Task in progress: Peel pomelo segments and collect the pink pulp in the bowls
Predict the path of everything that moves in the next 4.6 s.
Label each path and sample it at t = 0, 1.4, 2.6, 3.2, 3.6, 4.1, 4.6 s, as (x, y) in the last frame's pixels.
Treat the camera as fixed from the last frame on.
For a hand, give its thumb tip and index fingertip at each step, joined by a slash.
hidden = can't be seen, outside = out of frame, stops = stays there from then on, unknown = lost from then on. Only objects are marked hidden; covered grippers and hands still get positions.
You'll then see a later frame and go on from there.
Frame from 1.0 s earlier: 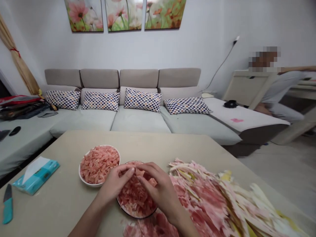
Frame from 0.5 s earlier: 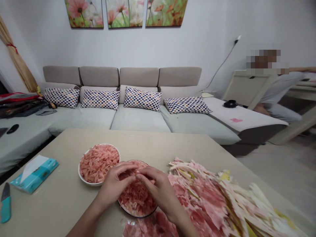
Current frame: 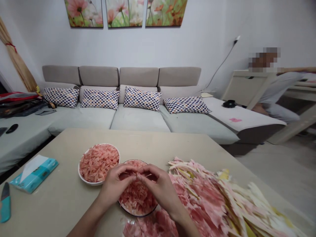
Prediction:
left hand: (136, 176)/(139, 171) (135, 177)/(137, 171) (133, 175)/(140, 173) (136, 178)/(137, 174) (134, 175)/(133, 173) (130, 173)/(135, 171) (128, 174)/(135, 172)
right hand: (139, 175)/(136, 173) (138, 177)/(136, 172) (150, 170)/(147, 170) (138, 176)/(136, 176) (142, 173)/(141, 175) (147, 174)/(144, 174) (149, 177)/(141, 177)

